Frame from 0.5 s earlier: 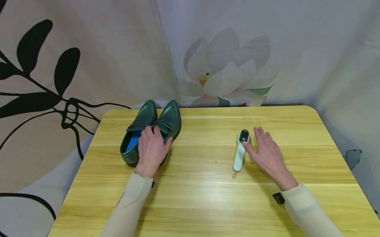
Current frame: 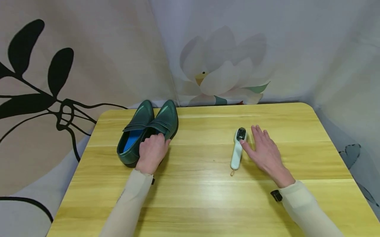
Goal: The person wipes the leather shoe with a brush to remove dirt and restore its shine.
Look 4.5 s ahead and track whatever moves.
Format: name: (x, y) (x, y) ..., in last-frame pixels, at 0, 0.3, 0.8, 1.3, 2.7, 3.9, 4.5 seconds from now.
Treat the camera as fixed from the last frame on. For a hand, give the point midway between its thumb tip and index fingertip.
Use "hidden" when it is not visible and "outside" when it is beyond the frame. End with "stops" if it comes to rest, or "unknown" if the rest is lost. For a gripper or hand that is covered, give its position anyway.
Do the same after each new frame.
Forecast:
green leather loafer: (160, 128) (161, 128) (183, 128) (208, 133) (206, 133) (221, 131) (220, 135)
white shoe brush: (238, 148) (238, 148) (238, 148) (238, 148) (238, 147) (281, 135) (282, 135)
left hand: (162, 142) (162, 140) (177, 133) (197, 135) (195, 135) (207, 139) (203, 141)
right hand: (244, 133) (245, 133) (246, 134) (247, 136) (235, 143) (277, 138) (278, 139)

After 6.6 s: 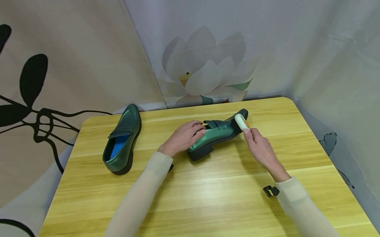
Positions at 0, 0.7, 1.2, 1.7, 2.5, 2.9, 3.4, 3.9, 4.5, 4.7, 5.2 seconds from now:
white shoe brush: (244, 128) (232, 137) (216, 148) (232, 138) (231, 135) (223, 139) (235, 133) (243, 131) (227, 142) (213, 154) (209, 157)
right hand: (241, 132) (228, 140) (214, 150) (229, 141) (227, 138) (221, 141) (233, 135) (238, 135) (224, 145) (213, 153) (208, 157)

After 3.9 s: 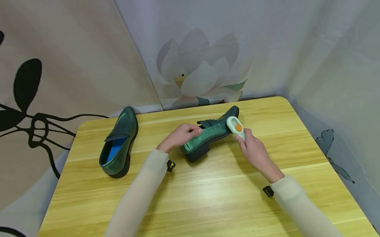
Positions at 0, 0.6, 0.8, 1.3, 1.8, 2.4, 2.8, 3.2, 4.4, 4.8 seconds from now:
white shoe brush: (239, 130) (223, 142) (210, 155) (205, 157) (206, 151) (229, 132) (236, 132) (236, 133) (245, 137) (244, 135)
right hand: (234, 135) (220, 145) (209, 154) (205, 157) (204, 152) (225, 135) (232, 134) (233, 134) (241, 139) (240, 137)

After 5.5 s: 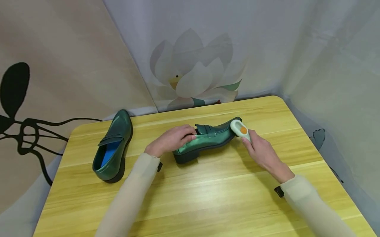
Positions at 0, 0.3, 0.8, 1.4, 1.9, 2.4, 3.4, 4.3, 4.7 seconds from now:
white shoe brush: (245, 132) (244, 133) (251, 128) (252, 123) (234, 139) (250, 125) (251, 130) (238, 145) (245, 137)
right hand: (240, 135) (240, 135) (246, 134) (248, 129) (234, 142) (247, 130) (248, 137) (234, 149) (241, 141)

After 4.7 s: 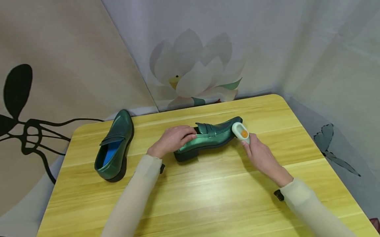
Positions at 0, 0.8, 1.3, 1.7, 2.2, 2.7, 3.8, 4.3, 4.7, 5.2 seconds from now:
white shoe brush: (245, 136) (241, 128) (230, 136) (230, 140) (251, 127) (239, 138) (244, 128) (223, 142) (222, 132) (222, 147)
left hand: (193, 137) (199, 140) (199, 145) (200, 146) (200, 146) (200, 146) (200, 147) (200, 147) (198, 140) (197, 138)
right hand: (241, 140) (238, 132) (227, 140) (227, 143) (249, 131) (236, 142) (242, 134) (221, 145) (219, 135) (220, 149)

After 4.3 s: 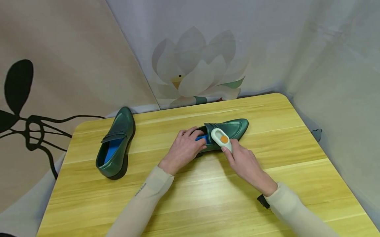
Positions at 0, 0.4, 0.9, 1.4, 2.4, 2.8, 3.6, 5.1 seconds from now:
white shoe brush: (225, 142) (224, 131) (224, 146) (217, 124) (223, 123) (233, 139) (229, 129) (236, 129)
left hand: (202, 146) (200, 139) stops
right hand: (223, 145) (221, 135) (222, 148) (215, 130) (221, 130) (230, 144) (227, 135) (234, 136)

